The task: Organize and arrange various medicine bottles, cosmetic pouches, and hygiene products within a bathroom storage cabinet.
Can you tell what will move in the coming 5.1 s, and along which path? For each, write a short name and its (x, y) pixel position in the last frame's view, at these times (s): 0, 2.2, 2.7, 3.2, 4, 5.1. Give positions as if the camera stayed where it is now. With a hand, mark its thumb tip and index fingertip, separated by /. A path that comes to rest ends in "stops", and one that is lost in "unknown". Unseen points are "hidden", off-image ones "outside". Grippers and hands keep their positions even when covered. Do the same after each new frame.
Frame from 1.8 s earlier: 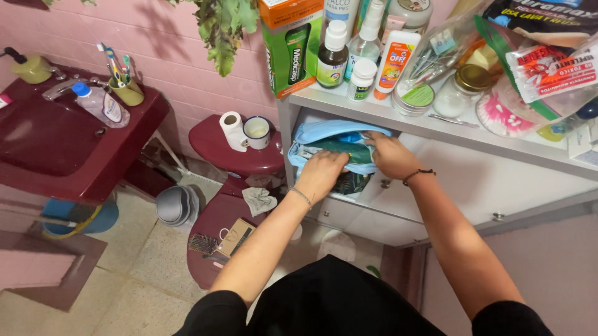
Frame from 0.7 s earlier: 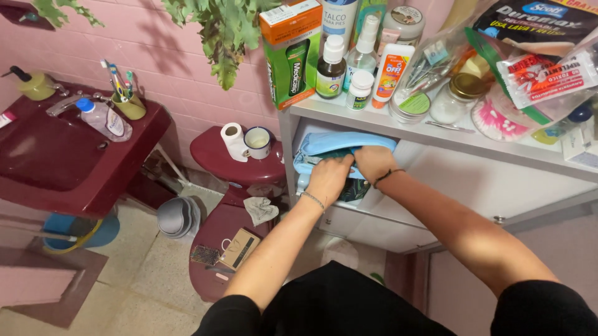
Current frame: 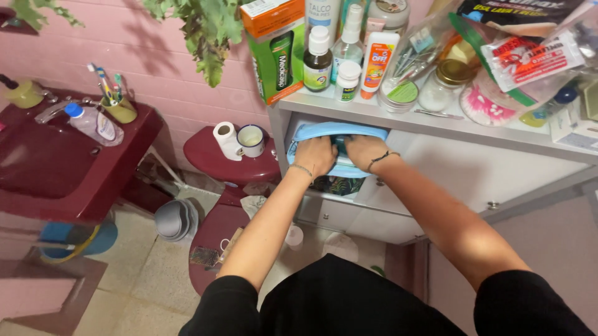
light blue zip pouch: (338, 147) (460, 130) (432, 124) (361, 140) (334, 145) (324, 142)
small pale green box: hidden outside (510, 155) (370, 182) hidden hidden
right hand: (353, 148)/(351, 145) outside (513, 181)/(514, 142) (364, 194)/(374, 175) (314, 136)/(325, 124) (329, 175)/(325, 166)

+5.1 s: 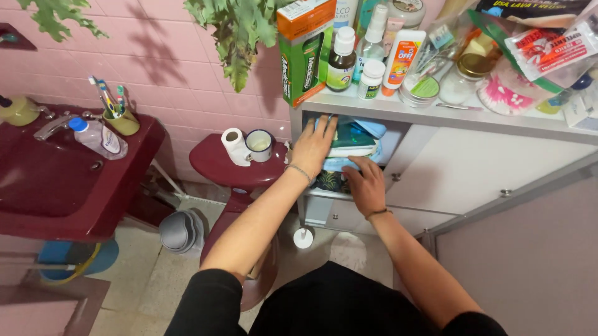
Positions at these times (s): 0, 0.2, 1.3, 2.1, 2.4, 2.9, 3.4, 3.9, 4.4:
light blue zip pouch: (349, 145) (349, 142) (337, 140) stops
left hand: (323, 145)/(334, 116) (329, 139)/(337, 115) (315, 211)/(317, 202) (316, 207)/(307, 187) (332, 204)/(330, 179) (340, 205)/(332, 187) (305, 224)/(306, 210) (312, 225)/(312, 211) (303, 230)/(301, 216)
right hand: (348, 178)/(345, 169) (348, 163)/(342, 158) (336, 186)/(340, 165) (345, 180)/(341, 175) (349, 177)/(348, 173) (316, 169)/(313, 166) (339, 224)/(332, 222) (328, 222)/(325, 206) (303, 183)/(309, 159)

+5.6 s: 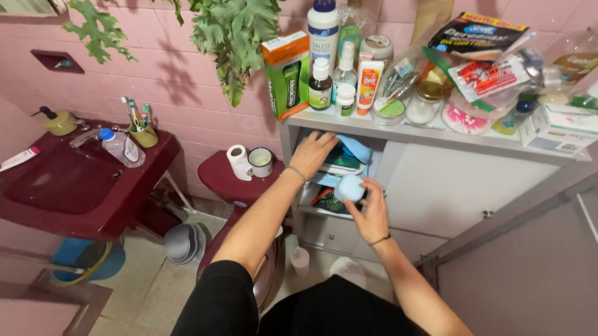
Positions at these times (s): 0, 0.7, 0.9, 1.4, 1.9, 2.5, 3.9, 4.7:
light blue zip pouch: (340, 159) (332, 164) (331, 166) (330, 164) (336, 166) (336, 167) (335, 155) (317, 135)
light blue rounded case: (350, 189) (339, 152) (341, 155) (336, 154) (339, 157) hidden (331, 144) hidden
left hand: (324, 153)/(336, 138) (328, 141)/(341, 136) (325, 146)/(341, 138) (312, 157)/(340, 137) (335, 147)/(344, 142) (339, 139)/(338, 137) (314, 164)/(321, 146) (296, 210)/(296, 196)
right hand: (345, 202)/(361, 186) (337, 159)/(346, 143) (342, 163)/(346, 149) (335, 167)/(339, 150) (343, 175)/(343, 154) (344, 156)/(343, 154) (340, 168)/(359, 146) (331, 196)/(334, 189)

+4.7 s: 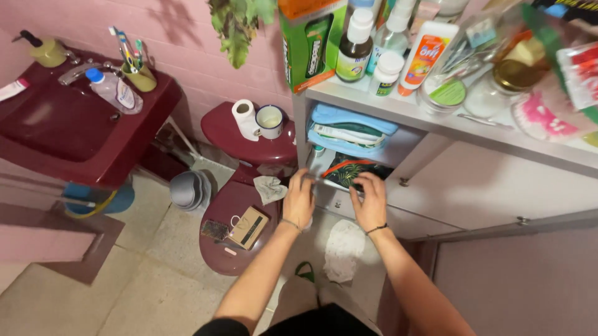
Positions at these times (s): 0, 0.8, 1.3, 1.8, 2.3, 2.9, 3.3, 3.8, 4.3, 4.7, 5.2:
white and green sachet: hidden hidden hidden (322, 155) (325, 173) (324, 175) (376, 139) outside outside outside outside
white bottle with teal cap: (319, 150) (319, 142) (324, 150) (328, 157) (334, 175) (344, 208) (416, 162) (477, 49) (478, 38) (478, 30) (478, 30)
left hand: (310, 196)/(312, 182) (318, 214)/(318, 208) (318, 217)/(318, 211) (307, 220)/(308, 214) (303, 179)/(305, 171) (322, 178)/(326, 172) (370, 140)/(371, 128) outside outside outside (561, 43)/outside
right hand: (352, 189)/(357, 181) (316, 149)/(322, 136) (312, 145)/(319, 135) (324, 154)/(329, 148) (339, 185)/(335, 182) (345, 213)/(350, 198) (415, 170)/(444, 148) (474, 47)/(517, 8) (533, 54)/outside outside outside

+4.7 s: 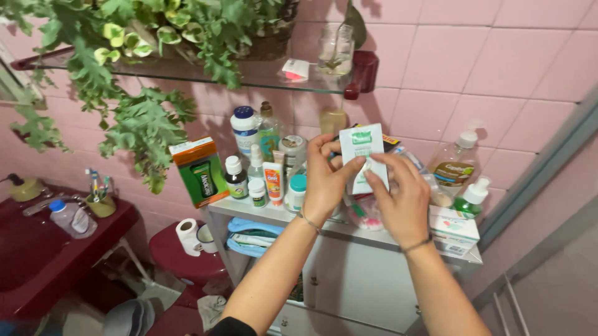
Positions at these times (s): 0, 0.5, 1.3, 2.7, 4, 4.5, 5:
leaf-print pouch with orange zipper: (277, 278) (277, 278) (277, 278) (290, 247) (276, 251) stops
white and green sachet: (364, 158) (361, 146) (368, 102) stops
clear bottle with white pump: hidden hidden hidden (250, 236) (262, 250) (285, 257) (282, 260)
bunch of small light blue tubes: hidden hidden hidden hidden (240, 244) (263, 219) (266, 216)
left hand: (360, 161)/(334, 135) (309, 207)/(294, 181) (205, 276)/(203, 267) (249, 241)/(243, 231) (260, 258)/(245, 246) (263, 223)/(260, 212) (279, 218)/(262, 210)
right hand: (369, 173)/(377, 155) (377, 137)/(376, 133) (270, 239)/(270, 239) (258, 243)/(262, 235) (263, 247)/(270, 235) (271, 261)/(283, 248) (270, 263)/(279, 253)

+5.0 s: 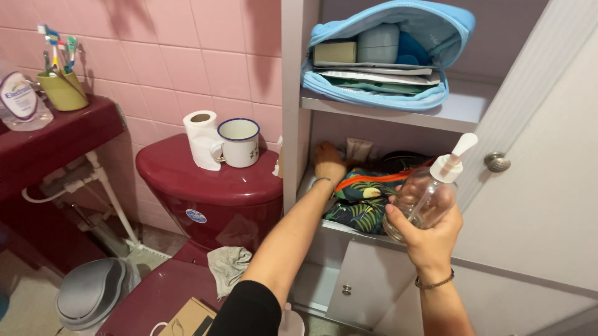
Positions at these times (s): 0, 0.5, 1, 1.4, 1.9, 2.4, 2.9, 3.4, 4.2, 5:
clear bottle with white pump: (424, 200) (419, 200) (427, 179) (512, 119) hidden hidden hidden hidden hidden hidden
bunch of small light blue tubes: (339, 153) (337, 155) (334, 153) (359, 149) outside hidden hidden hidden hidden outside
left hand: (358, 161)/(328, 147) (356, 160)/(339, 146) (348, 151)/(339, 143) (380, 153)/(366, 148) outside unknown
right hand: (392, 206)/(414, 186) (388, 207)/(410, 187) (394, 193)/(417, 168) (449, 152)/(478, 115) unknown

